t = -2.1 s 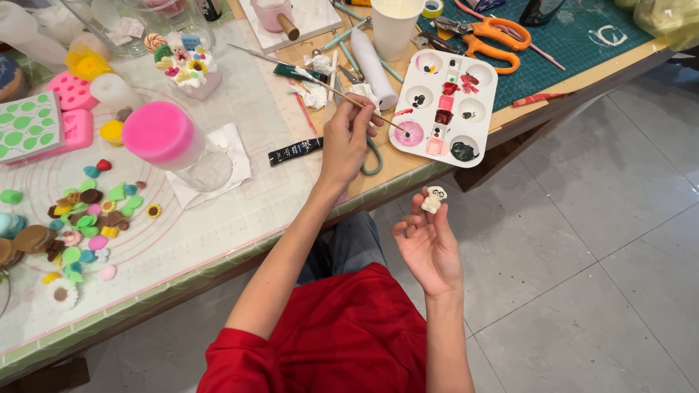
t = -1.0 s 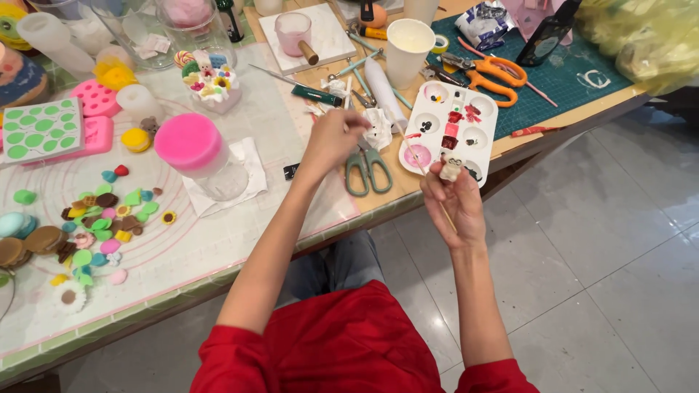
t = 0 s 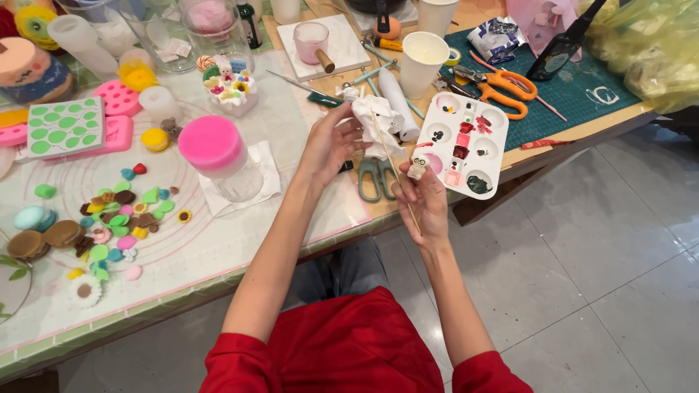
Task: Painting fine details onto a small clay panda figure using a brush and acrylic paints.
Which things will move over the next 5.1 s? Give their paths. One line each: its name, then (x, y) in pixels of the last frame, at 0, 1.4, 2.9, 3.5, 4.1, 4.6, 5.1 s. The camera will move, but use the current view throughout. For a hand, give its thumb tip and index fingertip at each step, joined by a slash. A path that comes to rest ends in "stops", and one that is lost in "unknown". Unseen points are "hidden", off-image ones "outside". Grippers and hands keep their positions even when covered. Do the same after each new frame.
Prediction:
small white clay panda figure: (418, 167) (418, 179) (444, 188) (437, 189) (437, 193) (416, 201) (418, 201)
long thin wooden painting stick: (396, 175) (396, 189) (402, 198) (401, 202) (408, 207) (402, 208) (398, 205)
crumpled white tissue: (377, 122) (379, 122) (367, 131) (359, 143) (354, 132) (373, 134) (364, 123)
left hand: (344, 106)/(358, 110) (368, 116)/(366, 110) (365, 129)/(356, 104) (354, 129)/(350, 123) (345, 125)/(342, 119) (367, 138)/(347, 124) (355, 131)/(343, 110)
right hand: (433, 172)/(410, 167) (435, 182)/(411, 178) (457, 189)/(431, 182) (451, 188)/(427, 182) (452, 194)/(428, 186) (431, 202)/(408, 194) (433, 202)/(410, 199)

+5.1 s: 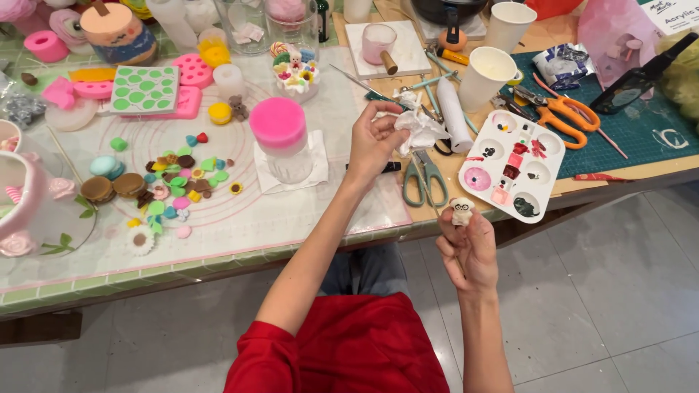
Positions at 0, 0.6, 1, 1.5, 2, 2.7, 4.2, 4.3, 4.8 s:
small white clay panda figure: (462, 212) (472, 207) (475, 208) (492, 217) (497, 214) (518, 234) (503, 239) stops
long thin wooden painting stick: (441, 213) (447, 212) (440, 212) (446, 210) (448, 208) (417, 137) (433, 134) stops
crumpled white tissue: (419, 127) (427, 123) (420, 127) (409, 105) (438, 130) stops
left hand: (408, 134)/(400, 111) (400, 129)/(410, 118) (411, 134)/(404, 110) (405, 103)/(392, 90) (422, 138)/(433, 115) (441, 134)/(443, 129) (464, 151)/(463, 154) stops
right hand: (478, 216)/(454, 208) (490, 212)/(464, 202) (492, 211)/(468, 203) (509, 222)/(484, 207) (511, 221)/(490, 205) (529, 245)/(513, 225) (516, 248)/(497, 231) stops

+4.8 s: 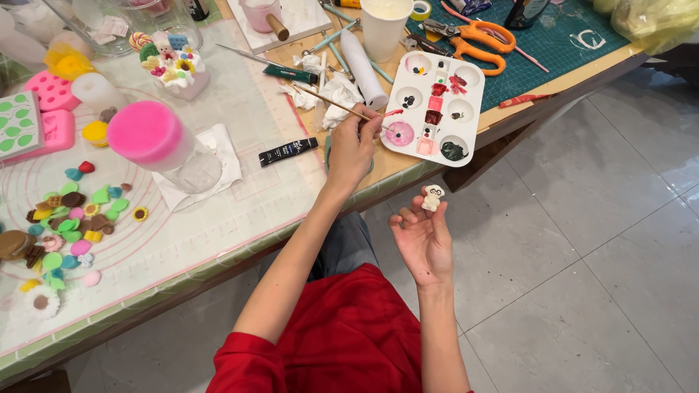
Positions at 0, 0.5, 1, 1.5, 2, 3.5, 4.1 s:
small white clay panda figure: (434, 198) (430, 199) (412, 179) (387, 167) (385, 176) stops
long thin wooden painting stick: (339, 106) (343, 108) (294, 145) (215, 245) (209, 267) (230, 274) (228, 278)
left hand: (376, 118)/(377, 120) (379, 118)/(378, 122) (307, 141)/(322, 143) (275, 221)/(283, 208) (289, 237)/(290, 219) (301, 235)/(298, 218) (302, 235)/(298, 219)
right hand: (447, 205)/(427, 191) (443, 207)/(424, 191) (427, 189)/(406, 166) (404, 179)/(375, 154) (403, 190)/(373, 164) (396, 190)/(375, 165) (396, 189)/(374, 165)

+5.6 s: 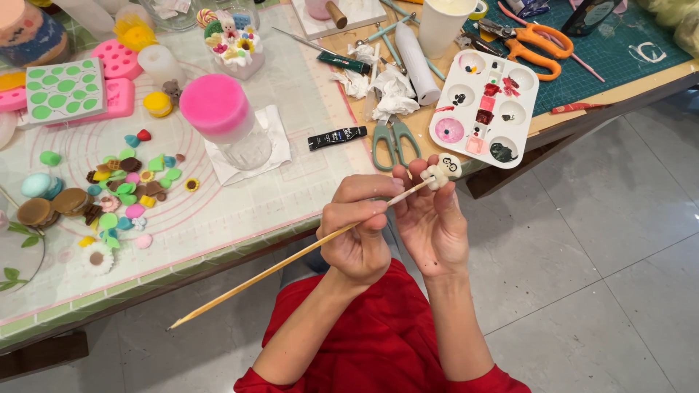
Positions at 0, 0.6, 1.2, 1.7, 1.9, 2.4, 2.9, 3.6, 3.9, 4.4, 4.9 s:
small white clay panda figure: (443, 171) (443, 172) (436, 172) (432, 173) (432, 172) (448, 177) (461, 199) (463, 199) (461, 197) (458, 188) (457, 188)
long thin wooden painting stick: (303, 252) (302, 252) (296, 250) (290, 246) (291, 246) (298, 160) (427, 80) (434, 86) (418, 88) (335, 234) (333, 259)
left hand: (381, 218)/(373, 203) (380, 219)/(372, 204) (372, 219)/(365, 205) (362, 215)/(357, 203) (363, 217)/(357, 204) (346, 142)/(349, 147) (450, 96)/(445, 99) (452, 112)/(444, 113) (440, 105)/(437, 108) (410, 218)/(402, 204) (423, 229)/(412, 213)
right hand: (453, 186)/(433, 160) (452, 187)/(433, 160) (446, 186)/(426, 160) (442, 186)/(422, 161) (442, 186)/(421, 161) (461, 189)/(437, 167) (476, 206)/(454, 190) (477, 207)/(457, 190) (476, 206)/(458, 186) (474, 202)/(458, 167) (469, 206)/(457, 169)

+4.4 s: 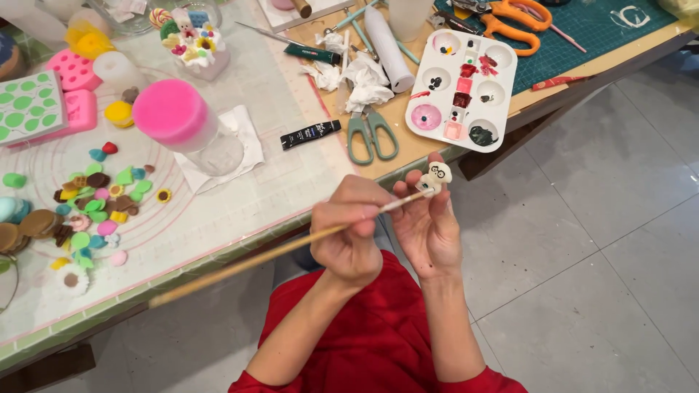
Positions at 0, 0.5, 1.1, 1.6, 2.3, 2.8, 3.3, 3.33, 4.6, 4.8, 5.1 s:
long thin wooden painting stick: (293, 246) (290, 273) (294, 277) (298, 280) (299, 284) (297, 283) (282, 274) (282, 274) (284, 270) stops
left hand: (371, 222)/(364, 206) (383, 234)/(372, 216) (388, 233)/(376, 217) (392, 237)/(377, 219) (393, 237)/(378, 221) (392, 237)/(377, 220) (379, 232)/(369, 217) stops

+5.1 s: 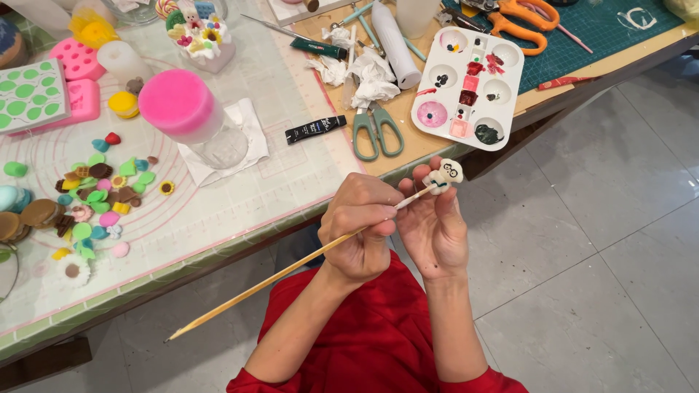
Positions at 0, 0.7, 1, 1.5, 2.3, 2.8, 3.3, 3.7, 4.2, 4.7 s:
small white clay panda figure: (443, 176) (445, 179) (446, 179) (444, 179) (459, 181) (470, 183) (467, 183) (468, 185) (479, 196) (476, 192)
long thin wooden painting stick: (301, 262) (314, 277) (300, 274) (308, 273) (335, 106) (327, 62) (404, 70) (393, 71) (330, 205) (338, 203)
left hand: (395, 223)/(384, 208) (404, 229)/(389, 212) (393, 230)/(380, 211) (398, 226)/(385, 211) (356, 123)/(328, 86) (385, 87)/(378, 83) (431, 96)/(419, 92) (424, 92)/(417, 90) (425, 202)/(404, 186) (430, 204)/(411, 191)
right hand: (455, 191)/(436, 162) (446, 196)/(443, 166) (448, 195)/(442, 166) (446, 196)/(442, 166) (476, 185)/(449, 164) (487, 189)/(467, 165) (481, 192)/(462, 169) (483, 194)/(464, 169) (491, 211)/(478, 173) (483, 210)/(477, 173)

